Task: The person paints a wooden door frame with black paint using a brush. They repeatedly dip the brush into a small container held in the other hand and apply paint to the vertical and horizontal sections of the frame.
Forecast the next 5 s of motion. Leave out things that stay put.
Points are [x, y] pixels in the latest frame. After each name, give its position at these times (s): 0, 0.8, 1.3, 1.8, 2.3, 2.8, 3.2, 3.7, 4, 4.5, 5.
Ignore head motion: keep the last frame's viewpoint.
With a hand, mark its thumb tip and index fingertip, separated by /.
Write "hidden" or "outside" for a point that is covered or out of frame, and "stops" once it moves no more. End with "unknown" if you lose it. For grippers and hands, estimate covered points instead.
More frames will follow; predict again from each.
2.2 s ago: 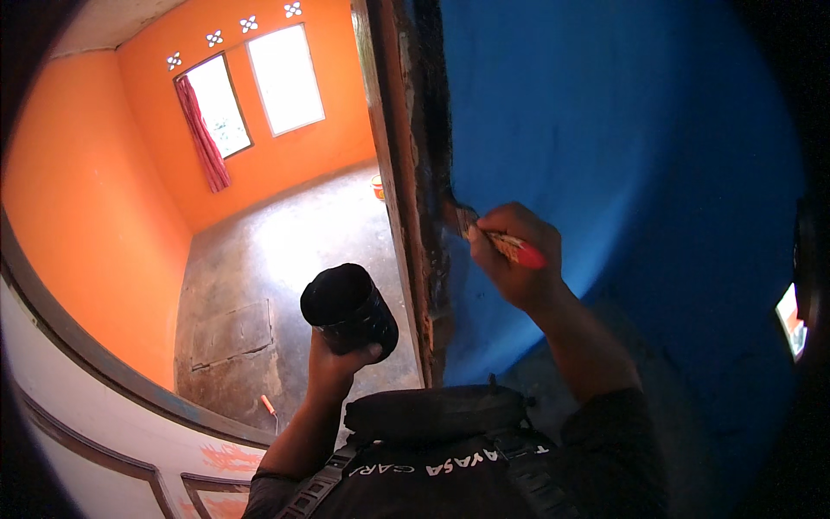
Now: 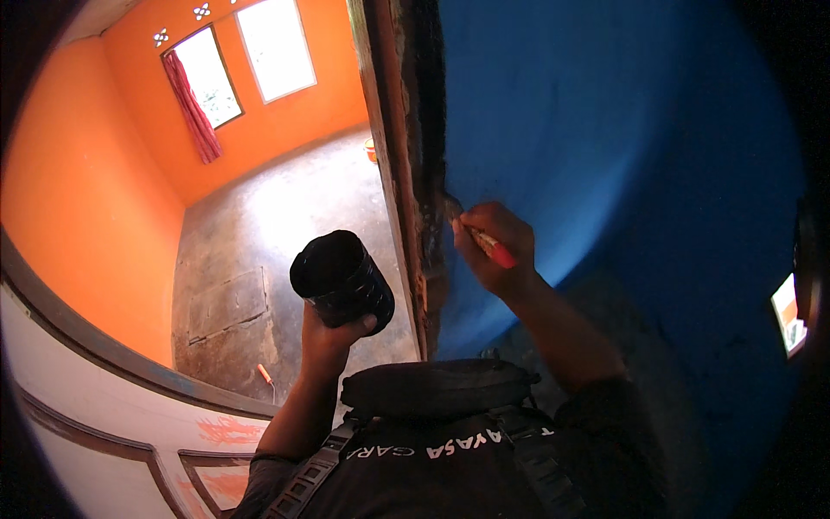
paintbrush with red-tipped handle: [477, 234] [504, 128] [478, 237] [528, 49] [478, 250] [523, 56] [480, 219] outside outside [520, 115] hidden
left hand: [372, 322]/[344, 271] [374, 320]/[345, 273] [380, 320]/[350, 272] [381, 321]/[350, 272] [384, 316]/[355, 269] [389, 315]/[359, 263] [379, 314]/[350, 264] [363, 325]/[335, 268] [362, 328]/[333, 276] [367, 324]/[339, 274] [362, 316]/[332, 272]
right hand: [457, 223]/[465, 220] [481, 121]/[495, 118] [467, 237]/[474, 233] [487, 41]/[504, 37] [465, 249]/[473, 245] [486, 50]/[506, 46] [466, 210]/[476, 207] outside outside [498, 104]/[508, 107] unknown

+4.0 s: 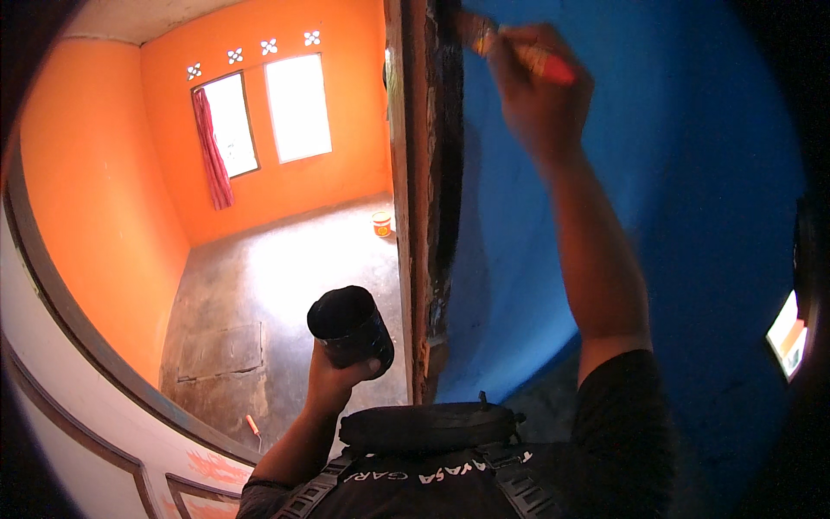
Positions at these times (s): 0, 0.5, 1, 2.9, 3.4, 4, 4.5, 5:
paintbrush with red-tipped handle: [512, 49] [522, 176] outside outside [541, 136] [561, 238] [504, 165] [366, 228]
small black paint container: [351, 332] [359, 334] [352, 332] [353, 306] [371, 315] stops
left hand: [379, 364]/[354, 318] [383, 364]/[358, 318] [376, 359]/[349, 318] [380, 334]/[350, 293] [405, 349]/[364, 297] [416, 352]/[375, 305] [392, 363]/[356, 285] [378, 357]/[351, 276]
right hand: [494, 40]/[508, 44] [506, 168]/[514, 171] outside outside [532, 131]/[542, 134] [578, 226]/[573, 230] [508, 156]/[514, 141] [333, 257]/[356, 237]

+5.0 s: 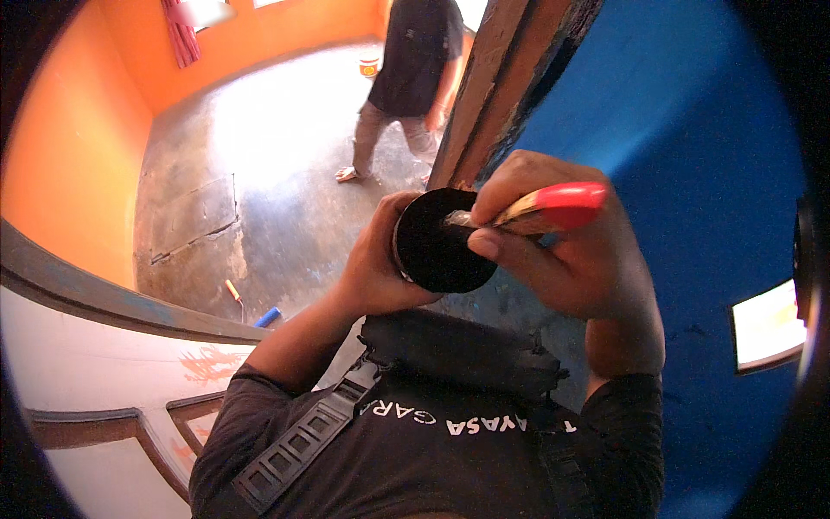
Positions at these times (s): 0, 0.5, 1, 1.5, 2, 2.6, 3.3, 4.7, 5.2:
paintbrush with red-tipped handle: [512, 217] [496, 192] [520, 167] [474, 229] [529, 177] [527, 159] [584, 173] [554, 90] [558, 118]
small black paint container: [445, 241] [443, 236] [447, 227] [451, 242] [471, 225] [468, 185] [431, 159] [424, 122] [407, 128]
left hand: [450, 286]/[422, 195] [441, 278]/[421, 190] [443, 277]/[422, 185] [452, 289]/[437, 189] [463, 262]/[453, 179] [464, 230]/[450, 155] [453, 202]/[442, 159] [453, 158]/[410, 96] [435, 154]/[394, 101]
right hand: [471, 246]/[496, 220] [457, 212]/[475, 199] [539, 132]/[532, 138] [454, 246]/[472, 226] [496, 198]/[506, 184] [556, 134]/[542, 139] [596, 188]/[608, 183] [547, 100]/[571, 91] [552, 134]/[574, 124]

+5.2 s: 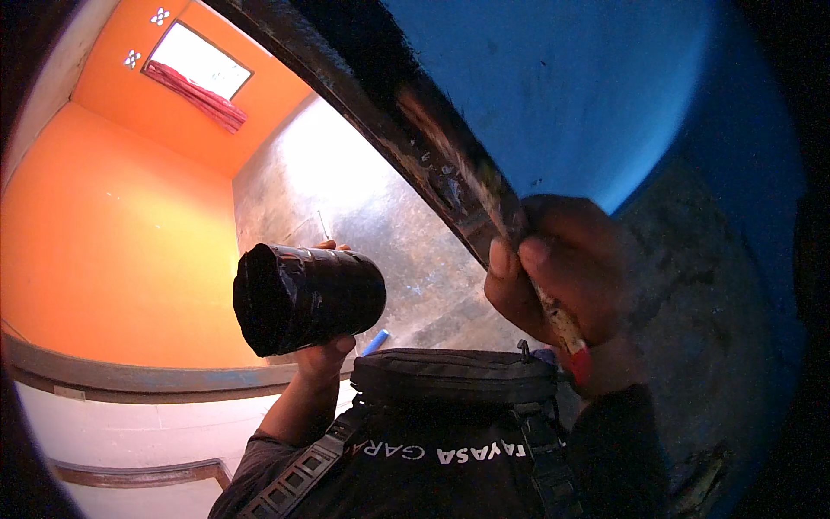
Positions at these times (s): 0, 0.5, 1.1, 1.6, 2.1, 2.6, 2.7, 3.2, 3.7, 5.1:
paintbrush with red-tipped handle: [506, 221] [478, 240] [468, 234] [466, 209] [463, 204] [454, 202] [461, 214] [452, 204] [485, 268] [450, 218]
small black paint container: [309, 298] [304, 312] hidden hidden hidden hidden hidden hidden hidden [311, 328]
left hand: [339, 328]/[299, 251] [341, 351]/[298, 265] unknown
right hand: [505, 247]/[530, 239] [467, 241]/[485, 234] [459, 231]/[478, 221] [451, 207]/[478, 195] [435, 200]/[462, 196] [445, 228]/[466, 221] [451, 228]/[468, 223] [453, 214]/[474, 213] [473, 258]/[485, 258] [443, 223]/[460, 223]

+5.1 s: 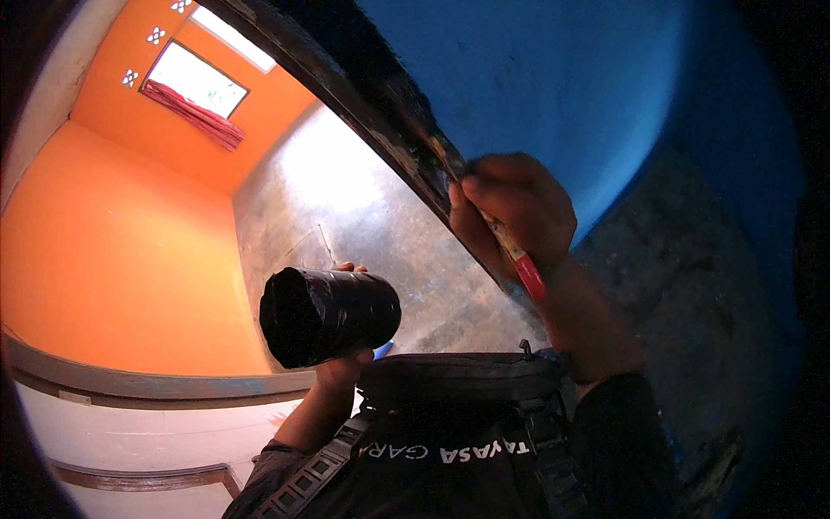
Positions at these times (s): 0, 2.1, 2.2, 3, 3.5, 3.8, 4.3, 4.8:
paintbrush with red-tipped handle: [467, 188] [497, 247] [494, 243] [508, 256] [510, 139] outside [584, 209] [382, 327]
small black paint container: [329, 317] [328, 320] [328, 319] [338, 304] [347, 295] [352, 290] [416, 296] [417, 309]
left hand: [332, 323]/[333, 284] [347, 332]/[342, 290] [350, 332]/[343, 290] [379, 339]/[350, 280] [386, 320]/[346, 270] [394, 317]/[361, 275] [441, 332]/[383, 261] [435, 345]/[376, 257]
right hand: [460, 195]/[477, 189] [490, 244]/[505, 248] [486, 238]/[504, 244] [496, 253]/[505, 248] [453, 113]/[470, 112] outside [621, 232]/[626, 192] [382, 349]/[363, 328]

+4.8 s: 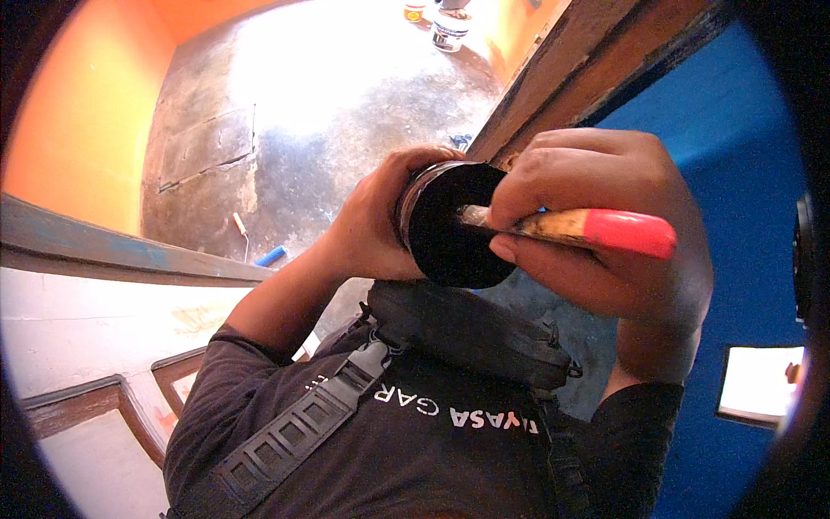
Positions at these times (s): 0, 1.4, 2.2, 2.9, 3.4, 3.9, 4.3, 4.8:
paintbrush with red-tipped handle: [545, 226] [499, 200] [546, 134] [549, 199] [637, 150] [588, 149] [569, 147] [581, 131]
small black paint container: [459, 224] [446, 213] [450, 182] [452, 192] [476, 223] [451, 309] [460, 314] [457, 319]
left hand: [452, 267]/[444, 155] [445, 259]/[432, 145] [439, 250]/[432, 139] [452, 258]/[432, 157] [513, 263]/[464, 205] [498, 320]/[434, 303] [502, 327]/[436, 310] [498, 330]/[435, 317]
right hand: [511, 248]/[524, 219] [482, 229]/[481, 197] [580, 101]/[569, 94] [514, 209]/[533, 184] [658, 151]/[652, 133] [584, 155]/[584, 145] [565, 154]/[565, 146] [581, 135]/[581, 118]

